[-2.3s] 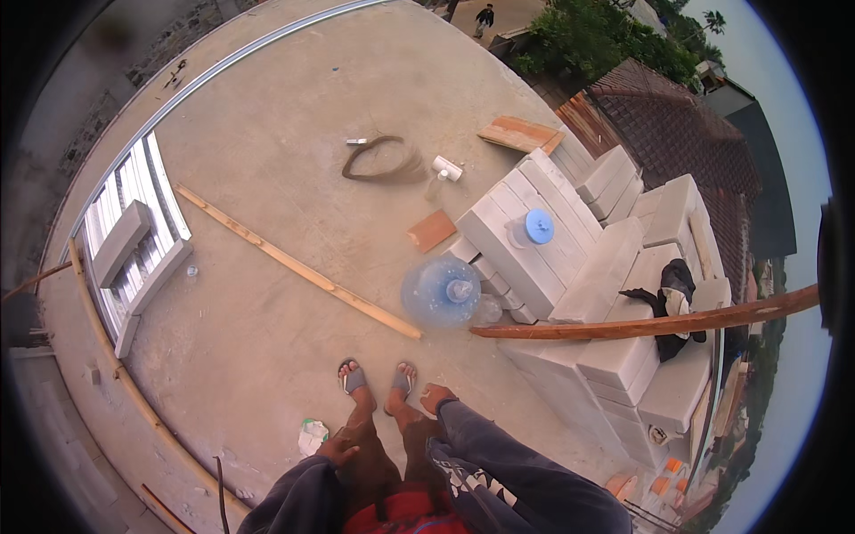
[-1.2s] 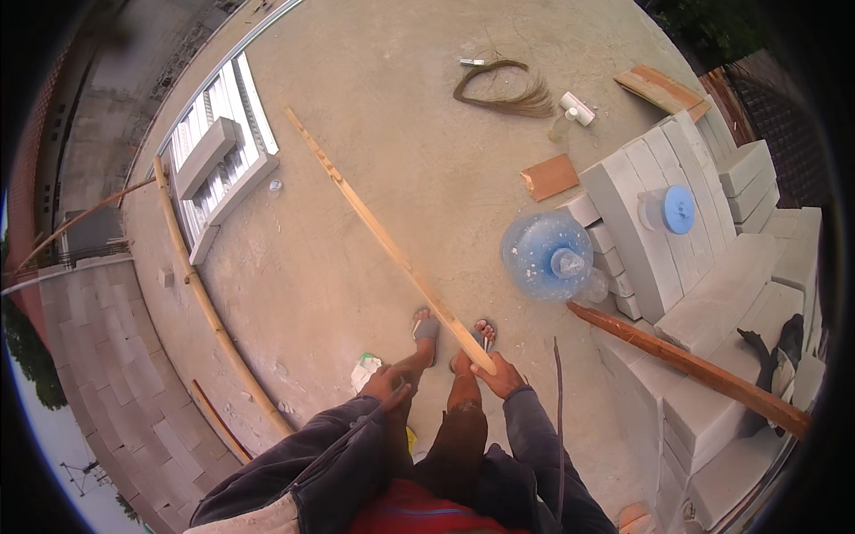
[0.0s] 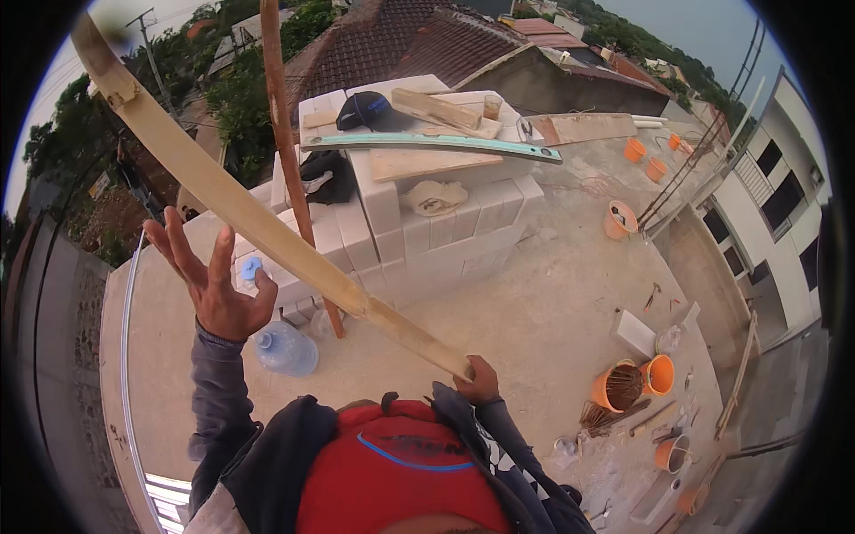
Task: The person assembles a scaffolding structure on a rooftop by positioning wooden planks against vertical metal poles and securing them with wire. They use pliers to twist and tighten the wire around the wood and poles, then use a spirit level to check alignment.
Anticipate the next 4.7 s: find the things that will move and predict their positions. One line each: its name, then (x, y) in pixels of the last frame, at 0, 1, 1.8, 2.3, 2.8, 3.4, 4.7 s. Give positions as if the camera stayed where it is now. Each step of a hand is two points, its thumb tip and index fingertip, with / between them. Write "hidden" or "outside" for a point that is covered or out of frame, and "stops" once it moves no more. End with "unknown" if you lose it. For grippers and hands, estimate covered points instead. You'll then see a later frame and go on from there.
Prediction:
long split bamboo slat: (274, 238) (689, 151) (674, 161) (659, 142) (665, 138) (671, 151) (672, 160)
left hand: (252, 265)/(227, 220) (669, 204)/(666, 177) (648, 188)/(653, 175) (629, 164)/(632, 155) (608, 146)/(608, 141) (597, 135)/(595, 133) (617, 142)/(617, 145)
right hand: (458, 374)/(465, 360) (655, 328)/(655, 331) (712, 181)/(705, 176) (680, 151)/(674, 149) (657, 128)/(656, 130) (634, 122)/(636, 124) (648, 146)/(648, 148)

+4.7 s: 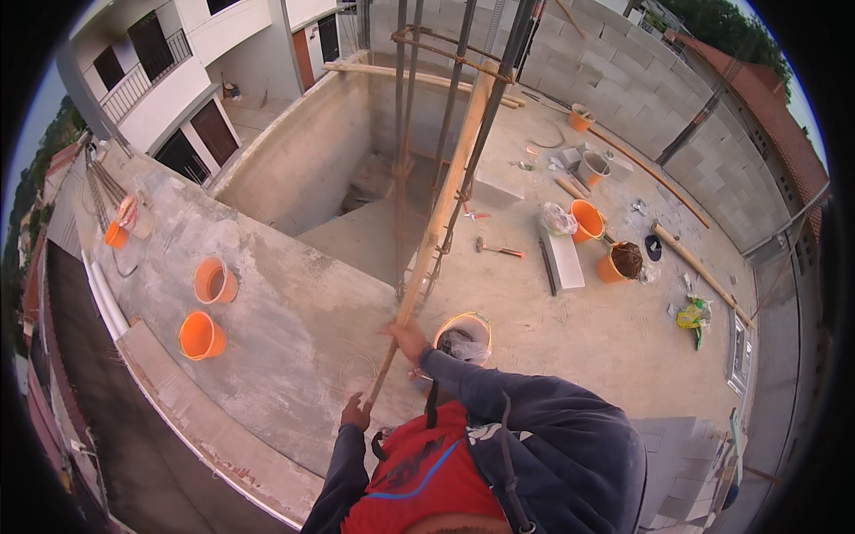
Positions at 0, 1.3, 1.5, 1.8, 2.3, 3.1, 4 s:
long split bamboo slat: (427, 254) (408, 191) (402, 203) (390, 226) (398, 296) (418, 300) (413, 312)
left hand: (371, 400)/(359, 393) (420, 238)/(414, 238) (415, 244)/(406, 241) (401, 295)/(397, 296) (391, 377)/(385, 376) (408, 384)/(396, 387) (408, 399)/(397, 403)
right hand: (385, 329)/(387, 325) (480, 151)/(487, 138) (470, 133)/(479, 118) (468, 131)/(479, 116) (483, 128)/(484, 116) (488, 130)/(484, 118) (483, 133)/(478, 121)

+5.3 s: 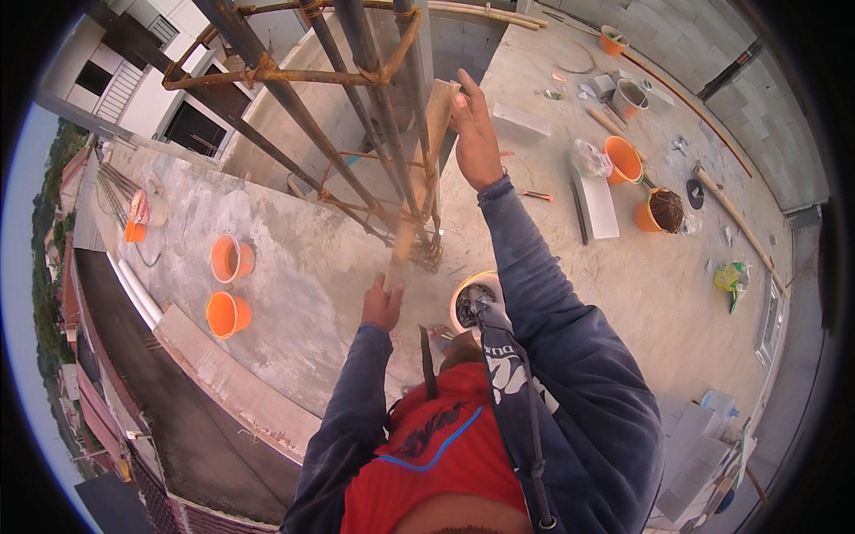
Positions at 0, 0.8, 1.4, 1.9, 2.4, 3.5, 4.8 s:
left hand: (401, 282)/(393, 284) (410, 273)/(399, 269) (412, 275)/(399, 265) (402, 267)/(404, 269) (396, 273)/(393, 268) (393, 276)/(393, 275) (421, 281)/(399, 260)
right hand: (462, 97)/(458, 77) (434, 113)/(458, 88) (447, 127)/(466, 105) (449, 133)/(452, 112) (434, 132)/(438, 108) (433, 130)/(430, 111) (574, 403)/(582, 397)

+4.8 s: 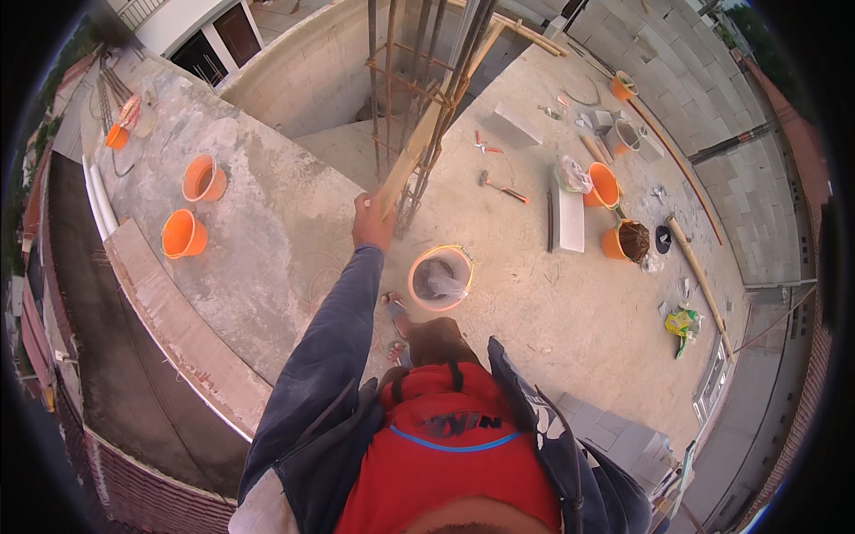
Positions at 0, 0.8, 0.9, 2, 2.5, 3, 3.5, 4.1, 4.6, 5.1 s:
long split bamboo slat: (403, 167) (399, 159) (397, 157) (385, 167) (389, 166) (401, 171) (412, 156) (402, 172) (399, 177) (402, 156)
left hand: (398, 213)/(382, 186) (386, 205)/(369, 196) (386, 205)/(368, 195) (399, 214)/(388, 203) (401, 214)/(388, 206) (415, 218)/(401, 211) (417, 219)/(404, 209) (412, 218)/(400, 210) (410, 219)/(401, 207) (412, 217)/(394, 193)
right hand: (517, 389)/(524, 387) (489, 261)/(493, 252) (487, 253)/(490, 244) (477, 52)/(506, 40) (477, 50)/(495, 40) (471, 55)/(482, 46) (454, 52)/(488, 27) (460, 44)/(494, 14) (461, 42)/(496, 13) (470, 51)/(505, 27)

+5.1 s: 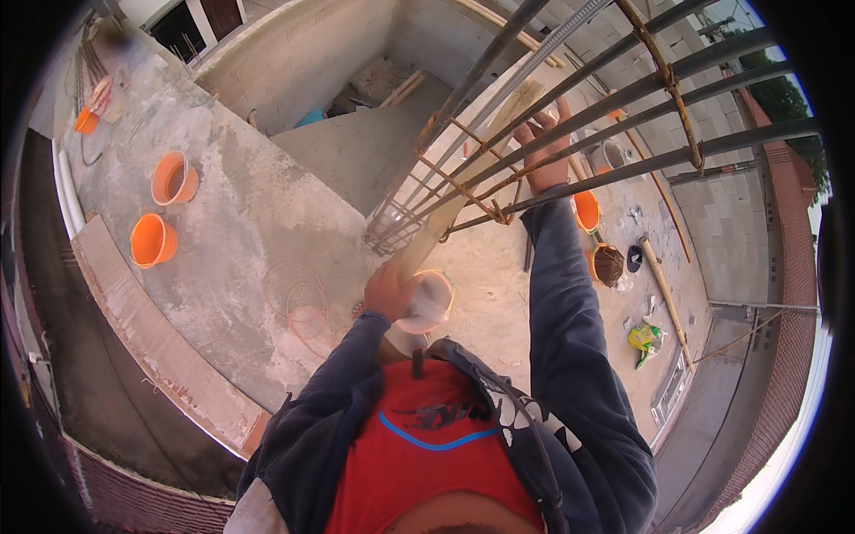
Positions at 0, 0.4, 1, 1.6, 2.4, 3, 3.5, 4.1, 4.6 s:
long split bamboo slat: (427, 238) (418, 219) (326, 333) stops
left hand: (419, 278)/(402, 248) (412, 277)/(392, 233) (400, 291)/(368, 244) (445, 285)/(415, 278) (497, 144)/(484, 141) (553, 87)/(546, 86) unknown
right hand: (516, 121)/(557, 95) (535, 233)/(558, 220) (493, 305)/(495, 311) (572, 249)/(572, 252) (596, 208)/(594, 211) (607, 159)/(605, 165) (628, 94)/(628, 96) (583, 71)/(583, 70) (569, 69)/(568, 71)

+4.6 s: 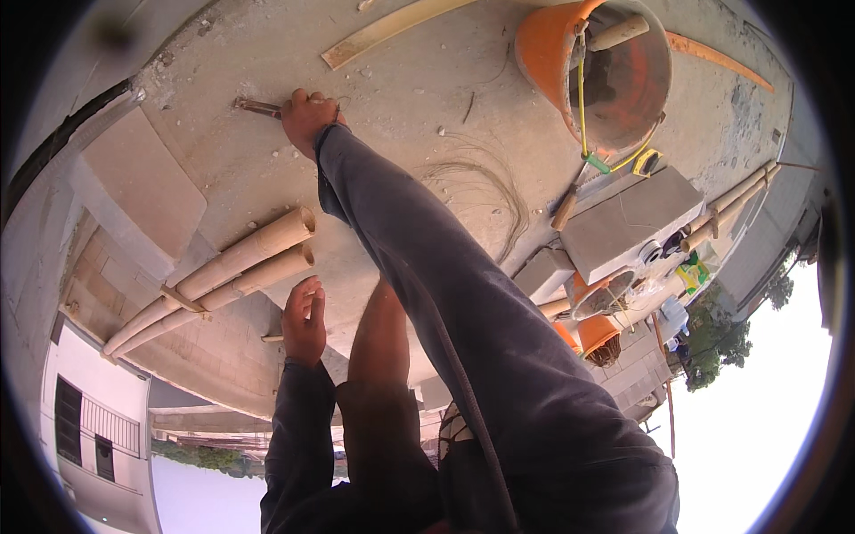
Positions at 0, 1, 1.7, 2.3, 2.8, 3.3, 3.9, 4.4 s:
metal pincer pliers: (270, 109) (527, 315) (594, 485) (547, 503) (527, 504) (515, 512) (524, 493) (509, 507)
bundle of tie wire: (500, 187) (530, 303) (615, 469) (561, 492) (539, 498) (538, 505) (533, 466) (553, 446)
left hand: (318, 291)/(314, 280) (515, 302)/(497, 288) (610, 486)/(604, 481) (560, 501)/(558, 498) (535, 502)/(533, 500) (535, 505)/(532, 505) (535, 470)/(534, 466) (553, 451)/(551, 446)
right hand: (297, 125)/(298, 114) (512, 336)/(520, 328) (597, 493)/(595, 487) (554, 503)/(553, 501) (532, 505)/(530, 501) (523, 508)/(523, 506) (529, 492)/(529, 490) (513, 504)/(513, 503)

